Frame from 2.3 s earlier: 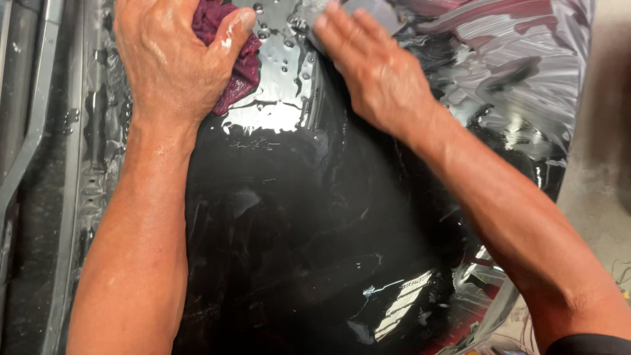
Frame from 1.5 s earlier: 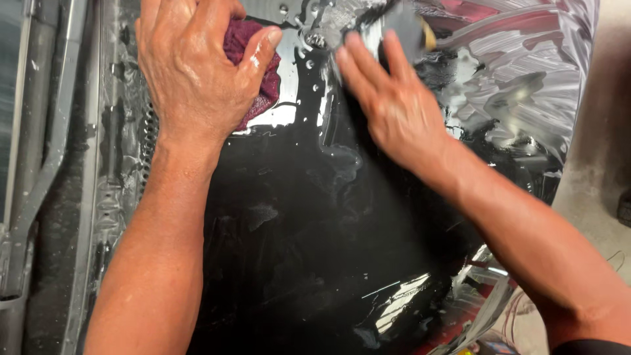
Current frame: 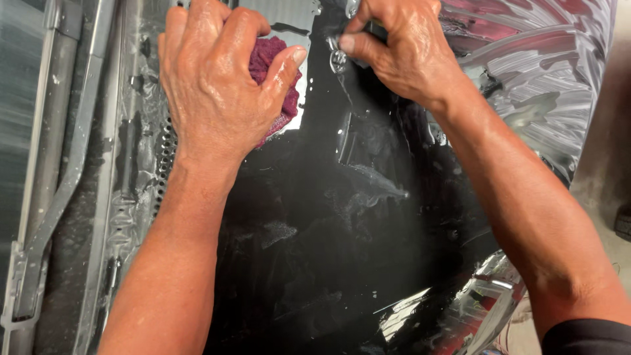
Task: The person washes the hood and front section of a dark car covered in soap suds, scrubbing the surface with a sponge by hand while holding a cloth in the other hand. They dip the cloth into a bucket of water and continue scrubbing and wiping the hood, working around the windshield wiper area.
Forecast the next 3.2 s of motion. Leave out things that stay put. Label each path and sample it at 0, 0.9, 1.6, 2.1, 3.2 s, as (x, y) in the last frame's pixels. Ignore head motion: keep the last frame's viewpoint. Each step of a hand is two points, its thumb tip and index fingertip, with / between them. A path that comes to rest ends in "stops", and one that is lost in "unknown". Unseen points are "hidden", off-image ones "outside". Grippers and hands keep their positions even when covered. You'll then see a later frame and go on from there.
right hand: (349, 44)/(361, 36) (337, 47)/(349, 36) (359, 53)/(371, 45) (353, 32)/(362, 25) (418, 29)/(416, 26)

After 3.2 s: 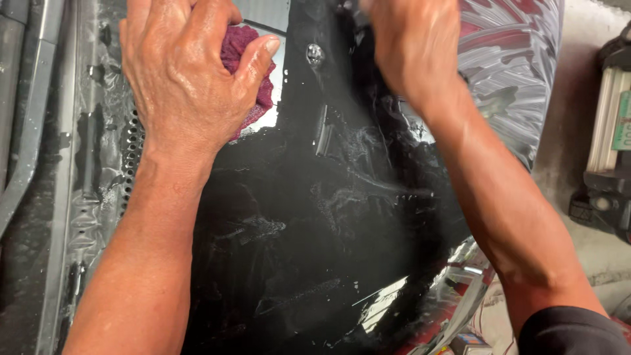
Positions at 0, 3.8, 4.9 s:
left hand: (264, 57)/(232, 39) (281, 54)/(243, 34) (285, 53)/(245, 37)
right hand: (388, 23)/(385, 20) outside outside

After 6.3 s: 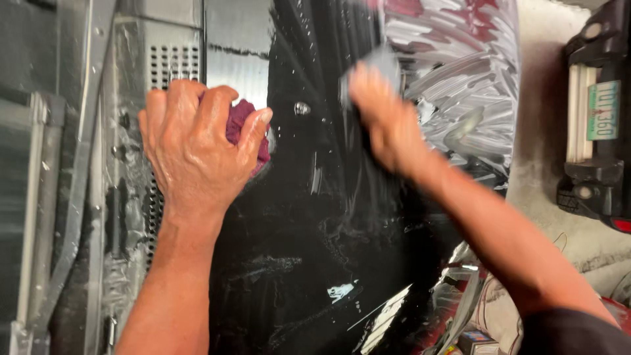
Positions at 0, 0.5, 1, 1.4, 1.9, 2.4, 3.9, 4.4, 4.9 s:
maroon cloth: (244, 126) (230, 139) (232, 134) (238, 130) stops
gray sanding sponge: (373, 75) (395, 158) (389, 124) (381, 69) (378, 1) outside (347, 25) (379, 15) hidden
left hand: (262, 116)/(230, 112) (235, 135)/(215, 119) (254, 117)/(225, 107) (264, 116)/(232, 102) (264, 117)/(233, 102) (258, 117)/(228, 101) (262, 122)/(232, 101) (264, 122)/(233, 104) (260, 122)/(229, 110)
right hand: (382, 118)/(357, 87) (397, 194)/(379, 169) (388, 157)/(373, 135) (382, 96)/(367, 65) (377, 30)/(367, 13) outside (343, 65)/(330, 34) (373, 60)/(360, 38) unknown

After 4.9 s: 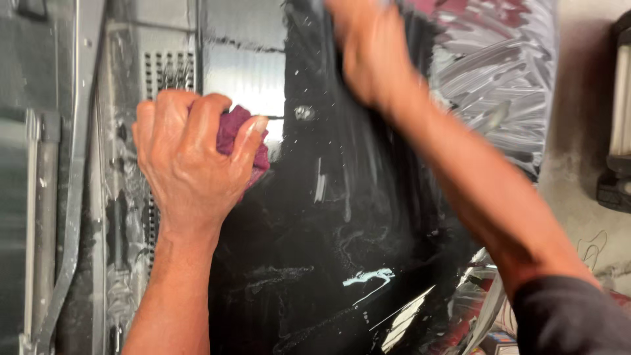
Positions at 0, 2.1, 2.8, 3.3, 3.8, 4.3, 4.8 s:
maroon cloth: (239, 138) (233, 141) (236, 144) (225, 146) (214, 148) (217, 143) (223, 153)
gray sanding sponge: hidden hidden (437, 125) (446, 60) (424, 52) (404, 43) (386, 228)
left hand: (262, 126)/(228, 114) (259, 125)/(223, 115) (263, 123)/(226, 110) (239, 142)/(213, 126) (229, 151)/(202, 134) (224, 151)/(201, 133) unknown

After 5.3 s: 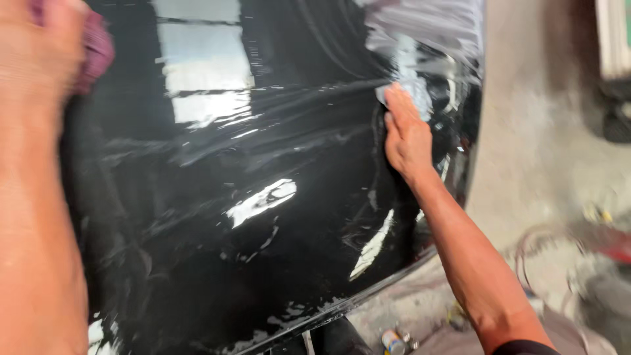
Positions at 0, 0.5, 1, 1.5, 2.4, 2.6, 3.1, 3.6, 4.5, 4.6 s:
maroon cloth: (91, 44) (45, 220) (47, 216) (58, 207) (79, 196) (76, 195) (8, 250) (61, 329) (57, 338) (62, 337)
gray sanding sponge: (404, 99) (238, 95) (197, 113) (197, 132) (134, 18) (164, 155) (153, 141) (192, 201) (197, 212) (312, 155)
left hand: (76, 30)/(53, 27) (47, 220)/(18, 220) (51, 206)/(26, 208) (55, 193)/(23, 196) (75, 184)/(29, 185) (60, 179)/(14, 182) outside (41, 324)/outside (34, 344)/(5, 342) (35, 345)/(10, 344)
right hand: (392, 115)/(388, 89) (230, 151)/(213, 118) (209, 157)/(178, 129) (199, 179)/(168, 149) (141, 60)/(91, 30) (181, 185)/(135, 166) (189, 183)/(138, 167) (228, 232)/(172, 233) (239, 244)/(199, 242) (315, 190)/(285, 175)

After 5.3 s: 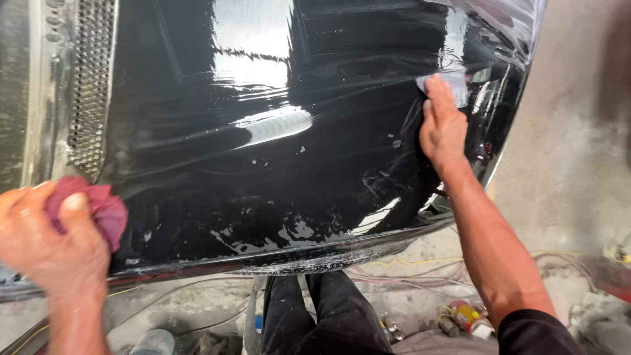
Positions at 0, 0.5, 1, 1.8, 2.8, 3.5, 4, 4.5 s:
maroon cloth: (89, 212) (354, 107) (345, 125) (345, 125) (370, 125) (369, 127) stops
gray sanding sponge: (442, 89) (450, 110) (425, 140) (279, 168) (135, 10) outside outside outside
left hand: (77, 209)/(59, 197) (385, 122)/(367, 80) (153, 187)/(92, 154) (278, 186)/(303, 150) outside (155, 4)/outside outside outside
right hand: (428, 101)/(427, 76) (479, 114)/(475, 91) (454, 147)/(445, 120) (295, 140)/(268, 127) (337, 144)/(342, 121) (335, 144)/(339, 121) (335, 146)/(340, 124) (337, 150)/(341, 128)

